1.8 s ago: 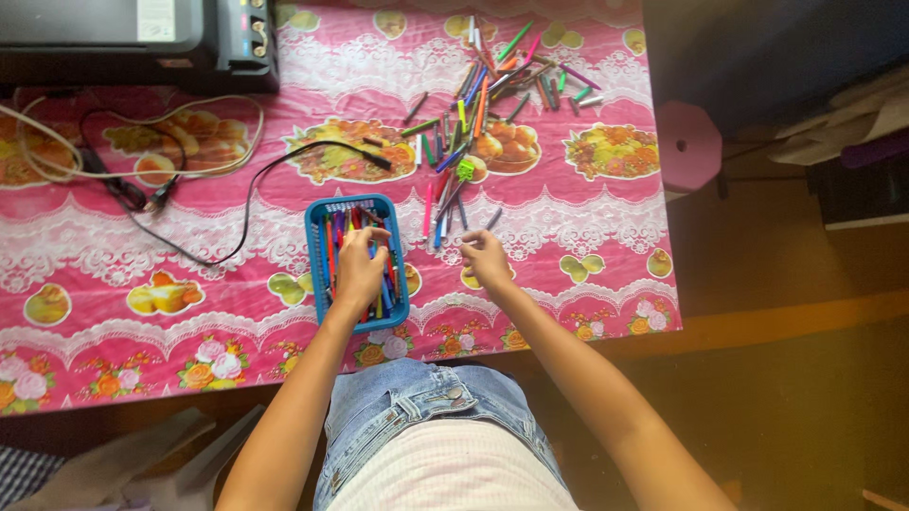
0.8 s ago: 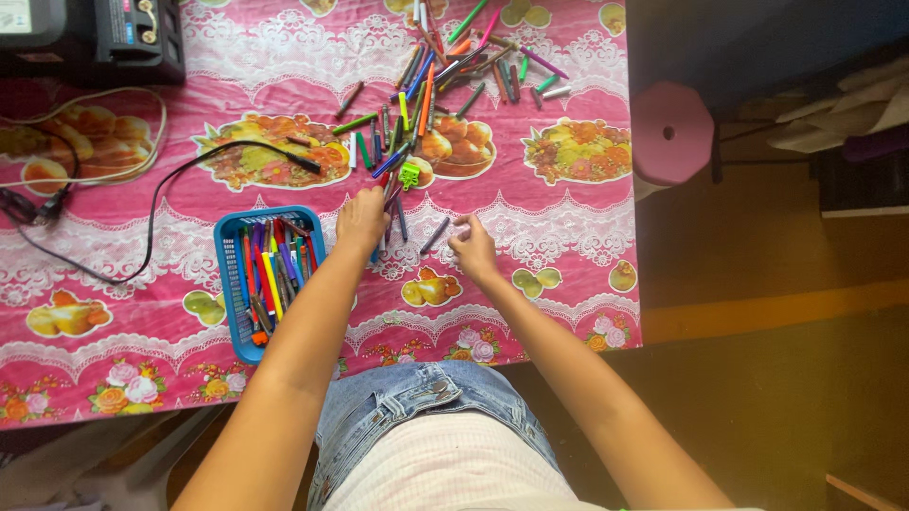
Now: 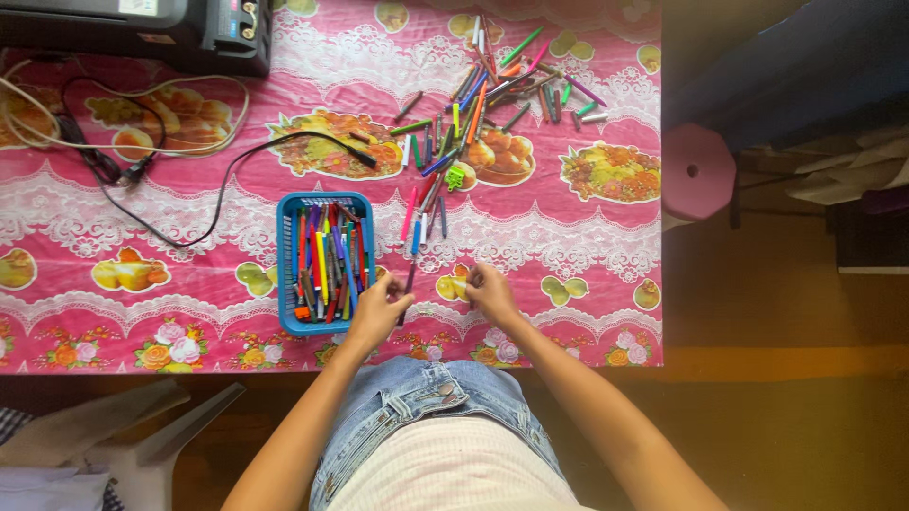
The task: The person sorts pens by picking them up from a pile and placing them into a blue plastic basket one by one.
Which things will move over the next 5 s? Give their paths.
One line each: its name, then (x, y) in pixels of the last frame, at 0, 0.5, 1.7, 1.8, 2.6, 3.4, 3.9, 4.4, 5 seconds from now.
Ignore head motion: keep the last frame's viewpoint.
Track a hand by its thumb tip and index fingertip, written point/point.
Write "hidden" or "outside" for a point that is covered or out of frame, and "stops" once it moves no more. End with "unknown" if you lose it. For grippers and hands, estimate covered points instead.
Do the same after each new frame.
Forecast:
lime green clip: (456, 177) (456, 177) (456, 177) (456, 177) (452, 179) (369, 224) (328, 232) stops
blue-gray pen: (429, 224) (429, 224) (429, 224) (429, 224) (429, 224) (429, 224) (429, 224) (424, 233) (348, 233)
left hand: (411, 296)/(403, 290) (313, 262)/(301, 259) (304, 235)/(303, 228) (312, 230)/(312, 224) (327, 225)/(325, 230) (325, 223)/(318, 225) (299, 237)/(298, 236) (322, 224)/(322, 222) (342, 231)/(346, 223)
right hand: (466, 289)/(468, 284) (351, 264)/(354, 257) (442, 226)/(452, 220) (428, 219)/(438, 214) (448, 184)/(453, 171) (364, 234)/(365, 224) (428, 219)/(432, 218) (425, 223)/(433, 228) (369, 230)/(366, 233)

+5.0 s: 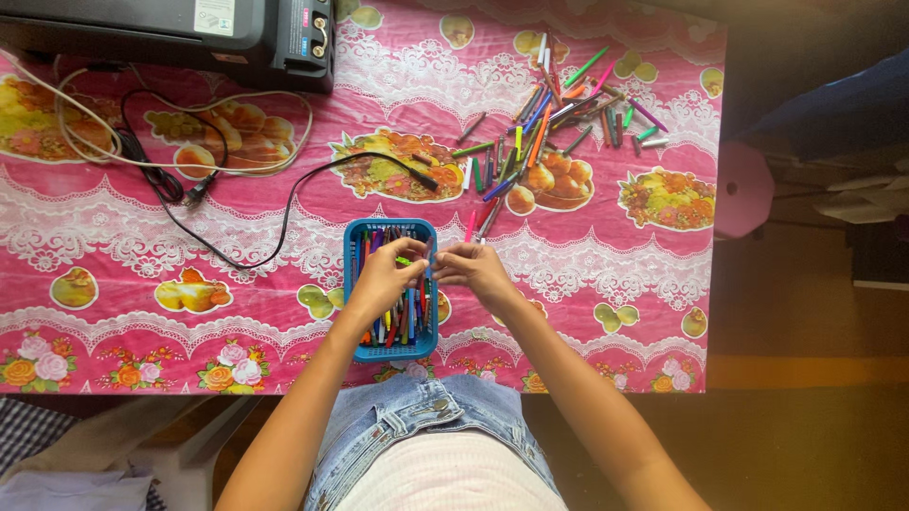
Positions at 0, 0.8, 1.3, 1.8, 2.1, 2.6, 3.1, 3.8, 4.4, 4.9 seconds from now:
pink pen: (470, 226) (448, 243) (410, 318) (397, 312) stops
long blue pen: (498, 187) (498, 187) (498, 187) (498, 187) (498, 187) (498, 187) (514, 169) (431, 290) (346, 339) (355, 334)
white marker: (482, 251) (482, 251) (482, 251) (482, 251) (482, 251) (482, 251) (482, 251) (482, 251) (459, 284) (385, 337)
left hand: (425, 260)/(425, 249) (361, 260)/(352, 251) (369, 305)/(361, 297) (372, 294)/(353, 274) (418, 289)/(410, 273) (485, 214)/(485, 202) (497, 185)/(497, 183) (434, 293)/(430, 284) (362, 335)/(357, 326) (362, 342)/(358, 329)
right hand: (444, 255)/(440, 256) (446, 244)/(453, 250) (408, 312)/(414, 305) (401, 310)/(409, 287) (475, 310)/(474, 297) (569, 273)/(566, 265) (566, 265)/(562, 260) (478, 247)/(485, 246) (453, 270)/(454, 272) (392, 329)/(393, 322)

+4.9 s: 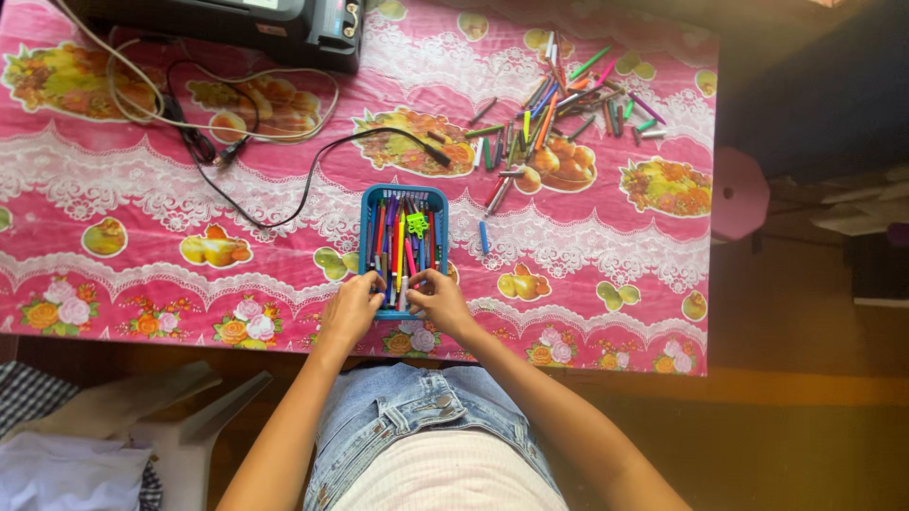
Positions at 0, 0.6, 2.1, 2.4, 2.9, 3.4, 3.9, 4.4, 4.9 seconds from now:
red pen: (493, 193) (493, 193) (493, 193) (493, 193) (493, 193) (493, 193) (493, 200) (463, 207) (435, 240)
gray-brown pen: (500, 197) (500, 197) (508, 204) (503, 218) (408, 257) hidden hidden hidden hidden
left hand: (383, 296)/(379, 286) (397, 246)/(396, 238) (404, 217)/(395, 222) (397, 221)/(387, 225) (391, 233)/(380, 235) (377, 218)/(367, 216) (394, 199)/(388, 199) (423, 210)/(417, 206) (431, 242)/(433, 236)
right hand: (410, 290)/(411, 286) (485, 243)/(490, 239) (509, 204)/(513, 210) (502, 208)/(504, 215) (404, 249)/(408, 253) (456, 212)/(455, 211) (493, 198)/(503, 206) (458, 211)/(458, 215) (427, 253)/(424, 250)

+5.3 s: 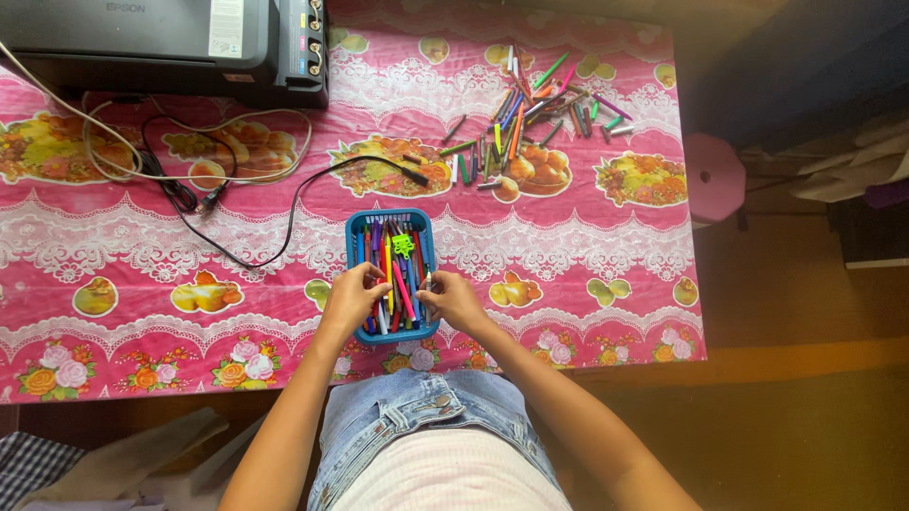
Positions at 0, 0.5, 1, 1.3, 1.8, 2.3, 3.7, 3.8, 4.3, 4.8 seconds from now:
short black and silver marker: (489, 186) (489, 186) (489, 186) (489, 186) (492, 184) hidden (464, 252) (466, 257) (373, 290) hidden
green and white marker pair: (618, 128) (618, 128) (618, 128) (618, 128) (618, 128) (611, 142) (546, 247) (536, 252) (420, 289) (392, 309)
left hand: (389, 285)/(380, 277) (403, 281)/(392, 260) (484, 237)/(479, 222) (515, 218)/(510, 204) (507, 201)/(503, 189) (493, 201)/(497, 189) (480, 260)/(464, 244) (479, 267)/(465, 249) (388, 300)/(372, 275) (367, 311)/(351, 278)
right hand: (417, 295)/(422, 294) (441, 288)/(441, 278) (550, 253)/(546, 247) (587, 198)/(586, 193) (618, 148)/(608, 134) (611, 151)/(607, 142) (539, 239)/(543, 243) (528, 243)/(530, 248) (410, 294)/(415, 298) (395, 303)/(395, 287)

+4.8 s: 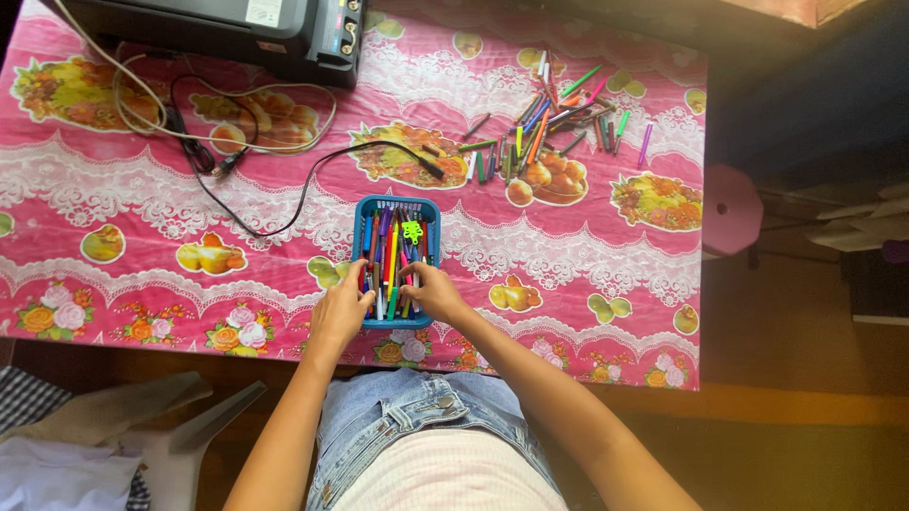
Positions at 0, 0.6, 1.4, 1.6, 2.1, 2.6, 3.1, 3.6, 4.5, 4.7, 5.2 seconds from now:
purple marker: (645, 145) (645, 145) (645, 145) (645, 145) (640, 160) (524, 164) (506, 173) (508, 179) (466, 221) (434, 251) (374, 252)
short brown marker: (617, 143) (617, 143) (617, 143) (617, 143) (617, 143) (617, 143) (617, 143) (613, 146) (575, 241) (538, 256) (421, 270)
left hand: (373, 294)/(362, 260) (425, 243)/(423, 228) (538, 197)/(536, 188) (535, 191)/(533, 182) (531, 196)/(525, 188) (515, 186)/(512, 185) (501, 193)/(495, 197) (505, 197)/(499, 202) (465, 237)/(464, 234) (435, 262)/(434, 258) (384, 264)/(374, 252)
right hand: (401, 290)/(403, 275) (444, 285)/(443, 275) (622, 184)/(623, 180) (619, 178)/(626, 166) (622, 184)/(624, 181) (511, 209)/(509, 204) (597, 160)/(596, 158) (604, 154)/(609, 153) (566, 256)/(577, 258) (531, 272)/(539, 273) (415, 268)/(416, 273)

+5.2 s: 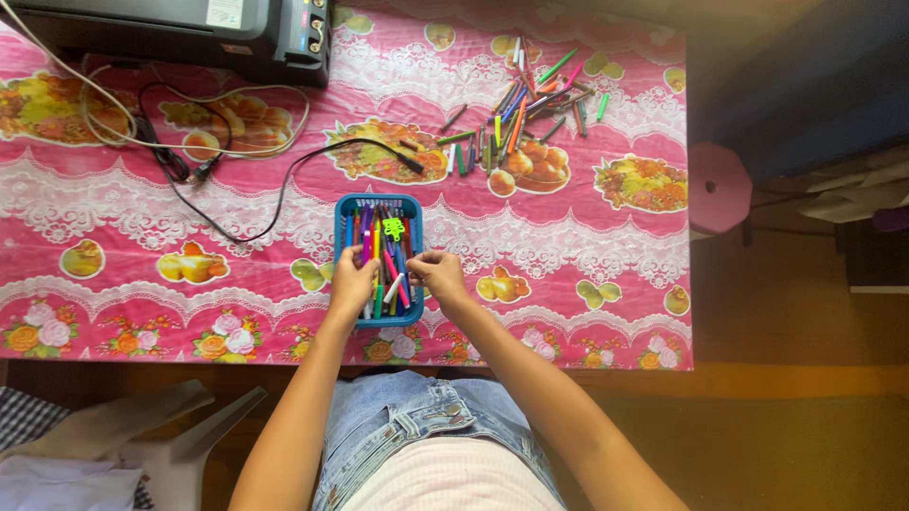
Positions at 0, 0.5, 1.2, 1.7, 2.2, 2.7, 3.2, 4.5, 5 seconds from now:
short brown marker: (413, 264) (388, 265) hidden hidden hidden hidden hidden hidden hidden
short white marker: (450, 158) (450, 158) (450, 158) (455, 161) (448, 175) (402, 244) (360, 297) hidden hidden
short dark green marker: (460, 159) (460, 159) (460, 159) (460, 159) (464, 173) (450, 234) (393, 296) hidden hidden
left hand: (377, 259)/(367, 249) (360, 255)/(349, 231) (420, 195)/(423, 186) (452, 173)/(456, 149) (454, 196)/(457, 176) (407, 259)/(403, 223) (366, 311)/(361, 275) (416, 164)/(423, 155) (422, 163)/(426, 158)
right hand: (408, 262)/(410, 267) (392, 273)/(389, 265) (482, 204)/(478, 201) (464, 174)/(465, 146) (462, 189)/(464, 164) (442, 248)/(450, 222) (390, 314)/(395, 282) (486, 183)/(488, 172) (472, 175)/(481, 172)

